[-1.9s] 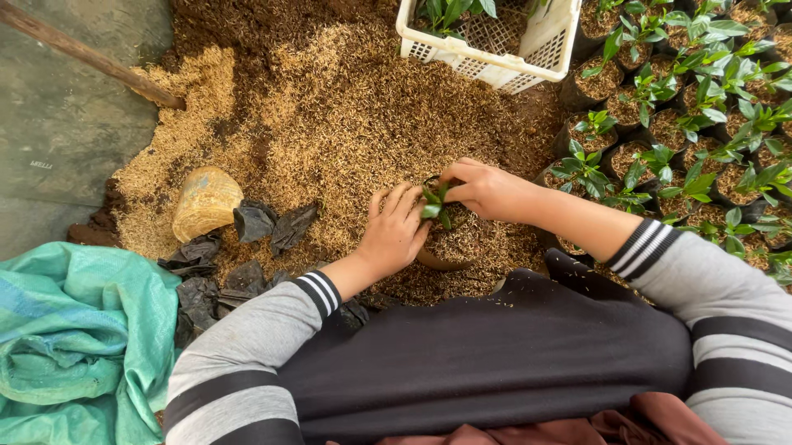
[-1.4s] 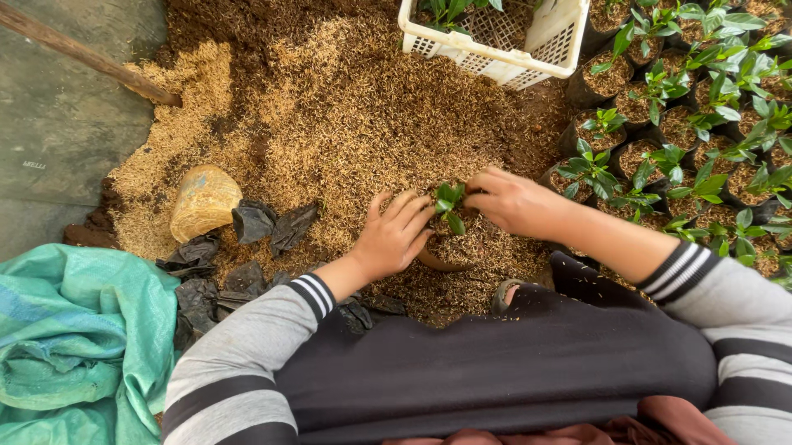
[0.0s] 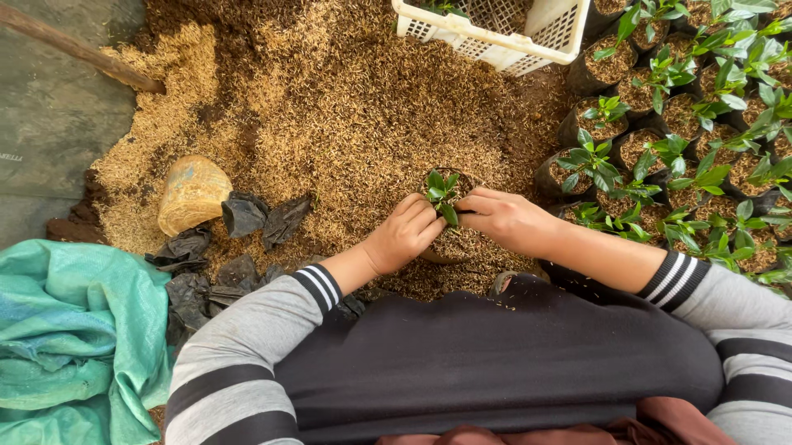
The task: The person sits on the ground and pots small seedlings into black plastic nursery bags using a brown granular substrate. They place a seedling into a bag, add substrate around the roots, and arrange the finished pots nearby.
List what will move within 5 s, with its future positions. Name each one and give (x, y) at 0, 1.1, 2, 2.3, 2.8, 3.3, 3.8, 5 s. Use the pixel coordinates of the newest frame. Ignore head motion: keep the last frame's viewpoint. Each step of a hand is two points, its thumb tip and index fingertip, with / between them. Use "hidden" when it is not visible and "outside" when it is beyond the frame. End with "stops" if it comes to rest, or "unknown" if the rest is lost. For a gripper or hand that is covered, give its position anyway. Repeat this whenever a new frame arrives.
left hand: (432, 230)/(444, 218) (428, 231)/(429, 202) (428, 223)/(433, 216) (433, 177)/(431, 159) (431, 176)/(437, 159) (421, 230)/(434, 215) (428, 224)/(431, 215) (440, 226)/(451, 215)
right hand: (484, 229)/(459, 221) (480, 222)/(460, 205) (476, 224)/(462, 220) (472, 186)/(457, 175) (470, 188)/(460, 184) (463, 235)/(448, 223) (473, 223)/(466, 218) (482, 212)/(468, 207)

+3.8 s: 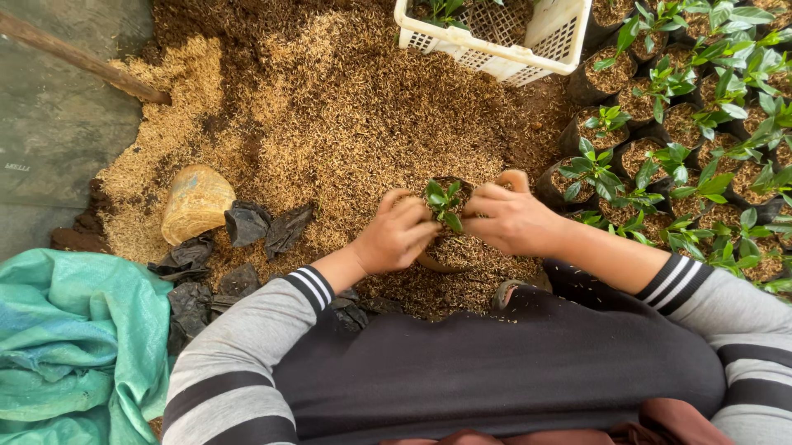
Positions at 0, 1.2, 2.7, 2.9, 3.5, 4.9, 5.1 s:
left hand: (431, 235)/(434, 226) (443, 237)/(454, 226) (422, 236)/(439, 222) (426, 235)/(440, 222) (429, 212)/(419, 199) (438, 192)/(438, 182) (428, 201)/(426, 199)
right hand: (476, 233)/(469, 229) (485, 222)/(471, 217) (473, 240)/(457, 232) (477, 235)/(461, 233) (462, 207)/(446, 194) (477, 212)/(461, 194) (474, 211)/(449, 203)

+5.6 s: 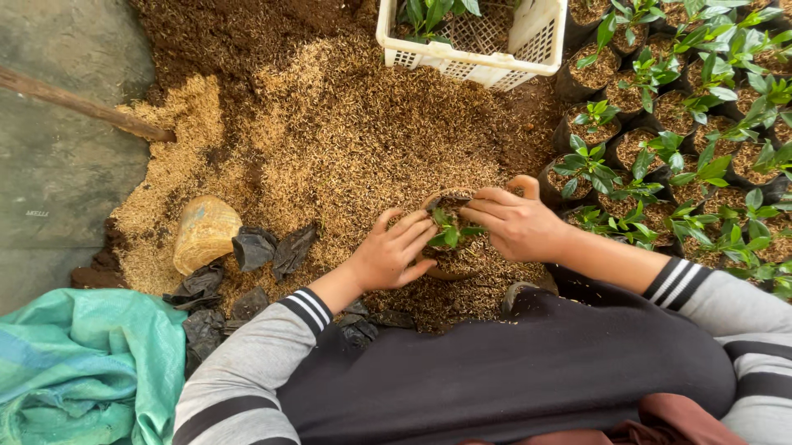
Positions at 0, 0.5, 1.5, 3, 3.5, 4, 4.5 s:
green seedling in black nursery bag: (450, 226) (454, 226) (450, 228) (450, 228) (449, 229) (446, 227) (474, 189)
left hand: (434, 258)/(434, 227) (435, 254)/(450, 244) (438, 242)/(437, 226) (440, 263)/(446, 243) (442, 213)/(440, 196) (430, 210)/(436, 201) (455, 183)/(450, 161)
right hand: (488, 228)/(463, 209) (482, 252)/(472, 240) (462, 246)/(456, 215) (477, 255)/(463, 240) (454, 219)/(453, 193) (456, 210)/(456, 189) (497, 173)/(498, 191)

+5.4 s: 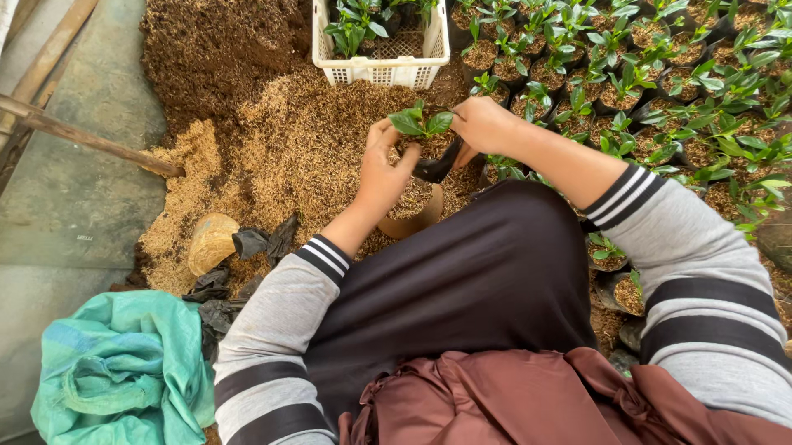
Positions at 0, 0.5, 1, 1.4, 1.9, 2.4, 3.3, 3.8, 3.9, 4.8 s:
green seedling in black nursery bag: (428, 145) (395, 165) (394, 178) (403, 180) (403, 178) (400, 182) (395, 171) (395, 176) stops
left hand: (419, 146)/(416, 124) (393, 169)/(389, 158) (391, 183)/(389, 176) (391, 185)/(392, 181) (392, 186)/(391, 178) (339, 180)/(341, 177) (395, 188)/(396, 175) (388, 208)/(386, 185) (387, 205)/(383, 183) (396, 211)/(391, 186)
right hand: (449, 120)/(449, 138) (411, 178)/(380, 150) (398, 169)/(390, 157) (405, 181)/(403, 167) (408, 177)/(402, 163) (425, 235)/(414, 236) (434, 215)/(420, 214) (413, 201)/(399, 188) (414, 188)/(403, 174) (414, 191)/(404, 175)

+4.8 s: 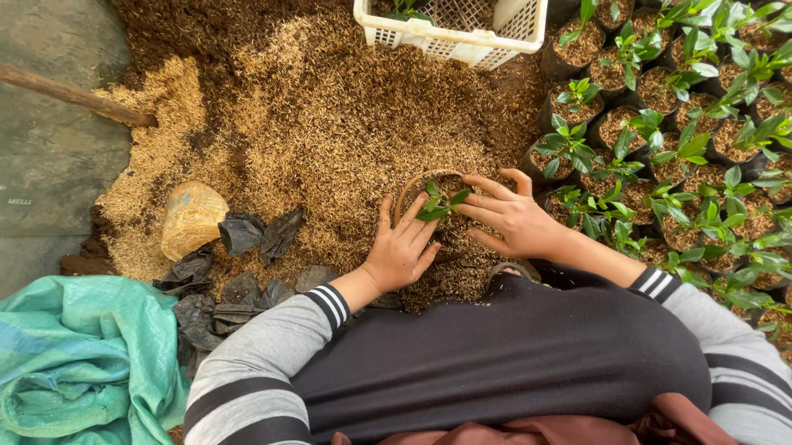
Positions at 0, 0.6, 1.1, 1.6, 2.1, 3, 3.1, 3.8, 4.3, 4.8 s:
green seedling in black nursery bag: (443, 208) (446, 205) (438, 203) (667, 241) outside outside outside hidden hidden hidden
black plastic nursery bag: hidden hidden hidden hidden hidden hidden hidden hidden (189, 379) (185, 349)
left hand: (437, 246)/(436, 213) (436, 226)/(434, 198) (414, 206)/(427, 170) (500, 184)/(506, 174) (420, 213)/(420, 224) (384, 240)/(387, 226) (379, 230)/(379, 218) (220, 303)/(209, 296) (199, 372)/(193, 371) (172, 334)/(164, 338)
right hand: (469, 231)/(460, 208) (469, 206)/(464, 193) (468, 199)/(462, 174) (735, 267)/(730, 286) outside (606, 415)/(590, 399) (578, 402)/(564, 383) (615, 176)/(614, 167) (563, 189)/(561, 179) (552, 205)/(547, 191)

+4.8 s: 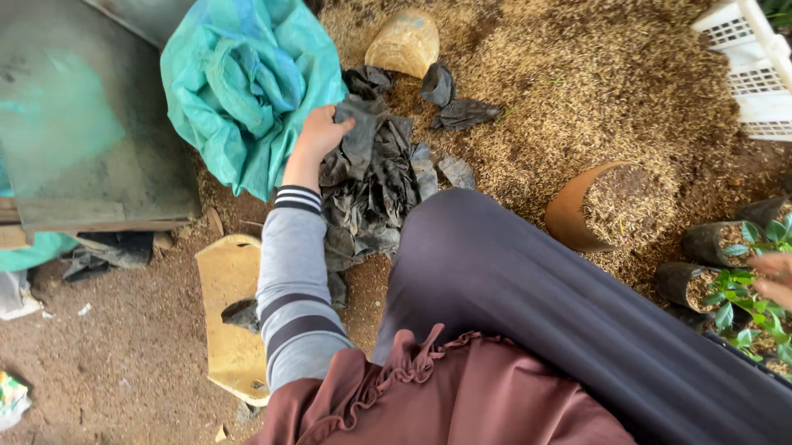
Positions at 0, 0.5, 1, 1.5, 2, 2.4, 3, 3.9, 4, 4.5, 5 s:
black plastic nursery bag: (355, 136) (590, 93) (659, 142) (601, 151) (580, 78) (597, 106) (647, 186) (646, 186) (637, 194) (654, 190) (647, 195)
left hand: (361, 117)/(348, 115) (583, 97)/(558, 76) (683, 113)/(681, 100) (589, 132)/(592, 136) (542, 85)/(556, 68) (566, 95)/(582, 89) (617, 173)/(643, 167) (617, 188)/(640, 170) (615, 194)/(641, 171) (622, 181)/(634, 176) (623, 178)/(649, 170)
right hand: (715, 279)/(717, 267) (639, 151)/(670, 99) (692, 152)/(715, 143) (629, 186)/(622, 181) (556, 162)/(538, 136) (590, 155)/(576, 107) (681, 133)/(707, 99) (638, 211)/(629, 204) (633, 211)/(634, 212) (697, 136)/(684, 134) (647, 154)/(652, 142)

